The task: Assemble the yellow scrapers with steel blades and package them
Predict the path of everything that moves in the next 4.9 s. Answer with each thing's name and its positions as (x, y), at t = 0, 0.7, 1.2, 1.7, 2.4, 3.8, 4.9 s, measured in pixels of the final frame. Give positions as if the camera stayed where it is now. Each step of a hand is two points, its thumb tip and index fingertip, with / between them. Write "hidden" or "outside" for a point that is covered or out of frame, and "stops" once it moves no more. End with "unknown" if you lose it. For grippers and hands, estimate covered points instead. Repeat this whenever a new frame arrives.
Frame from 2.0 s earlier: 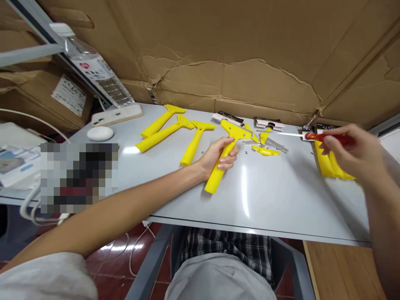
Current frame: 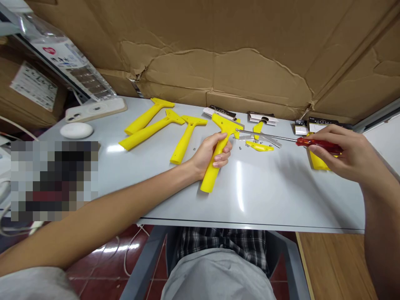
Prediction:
yellow scraper with steel blade: (217, 153) (218, 154) (219, 154) (219, 154) (220, 156) (218, 154) (224, 163)
red-handled screwdriver: (299, 142) (299, 142) (300, 144) (297, 149) (292, 156) (278, 153) (281, 171)
left hand: (227, 134)/(223, 148) (231, 134)/(224, 147) (235, 139)/(228, 145) (233, 138)/(226, 144) (239, 141)/(231, 146) (232, 136)/(225, 145) (243, 149)/(230, 166)
right hand: (311, 149)/(305, 140) (311, 149)/(305, 141) (327, 140)/(320, 148) unknown

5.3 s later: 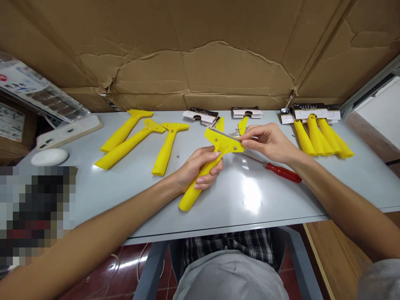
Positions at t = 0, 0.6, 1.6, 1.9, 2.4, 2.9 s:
yellow scraper with steel blade: (206, 168) (206, 168) (205, 167) (203, 163) stops
red-handled screwdriver: (267, 166) (267, 166) (267, 166) (274, 167) (295, 139) (292, 135)
left hand: (223, 152)/(213, 171) (222, 150)/(211, 170) (220, 148)/(210, 167) (215, 138)/(207, 158) (213, 137)/(207, 151) (216, 139)/(209, 152)
right hand: (239, 147)/(237, 143) (238, 140)/(233, 138) (260, 164)/(256, 149) (290, 177)/(282, 169) (315, 149)/(305, 136) (313, 144)/(303, 132)

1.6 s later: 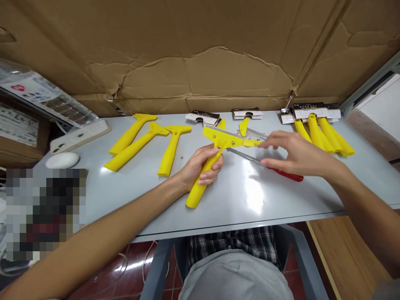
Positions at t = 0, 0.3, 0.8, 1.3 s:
red-handled screwdriver: (267, 165) (275, 166) (295, 138) (291, 135)
left hand: (221, 148)/(213, 167) (217, 139)/(210, 158) (215, 138)/(210, 151) (218, 140)/(212, 152)
right hand: (261, 163)/(257, 148) (291, 175)/(283, 168) (315, 148)/(305, 135) (312, 143)/(303, 131)

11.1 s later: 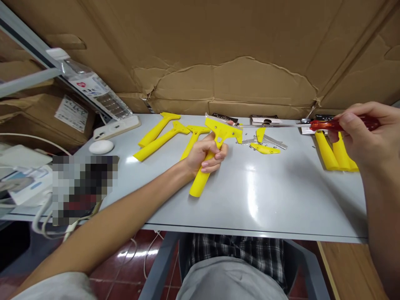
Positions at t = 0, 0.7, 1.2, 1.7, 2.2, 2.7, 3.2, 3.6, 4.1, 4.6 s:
yellow scraper with steel blade: (209, 157) (212, 157) (214, 160) (216, 161) (217, 161) (216, 169) (235, 175) (233, 172) (220, 165) (221, 165)
red-handled screwdriver: hidden (307, 131) (305, 132) (294, 141) (303, 118) (265, 139) stops
left hand: (219, 154)/(222, 146) (225, 150)/(221, 159) (229, 152)/(223, 164) (230, 151)/(225, 163) (225, 148)/(233, 153) (226, 155)/(221, 160) (251, 155)/(251, 143) (248, 153)/(234, 131) (237, 145)/(225, 128) (236, 145)/(225, 128)

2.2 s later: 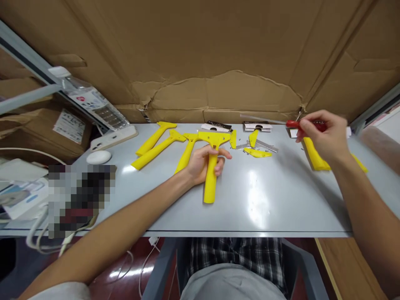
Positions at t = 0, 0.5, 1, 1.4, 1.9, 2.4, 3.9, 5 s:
yellow scraper with steel blade: (212, 166) (211, 174) (229, 178) (227, 176) (215, 170) (216, 170) (216, 169) (219, 173)
red-handled screwdriver: (288, 123) (256, 143) stops
left hand: (218, 153)/(226, 158) (220, 160)/(215, 165) (243, 159)/(243, 147) (240, 157)/(227, 137) (230, 150)/(219, 135) (229, 150)/(218, 135) (230, 152)/(221, 133) (235, 157)/(228, 135)
right hand: (295, 125)/(300, 126) (264, 149)/(262, 149) (244, 166)/(236, 161) (245, 157)/(239, 157) (264, 142)/(264, 146) (263, 149)/(259, 149) (255, 152)/(253, 153) (243, 154)/(243, 156)

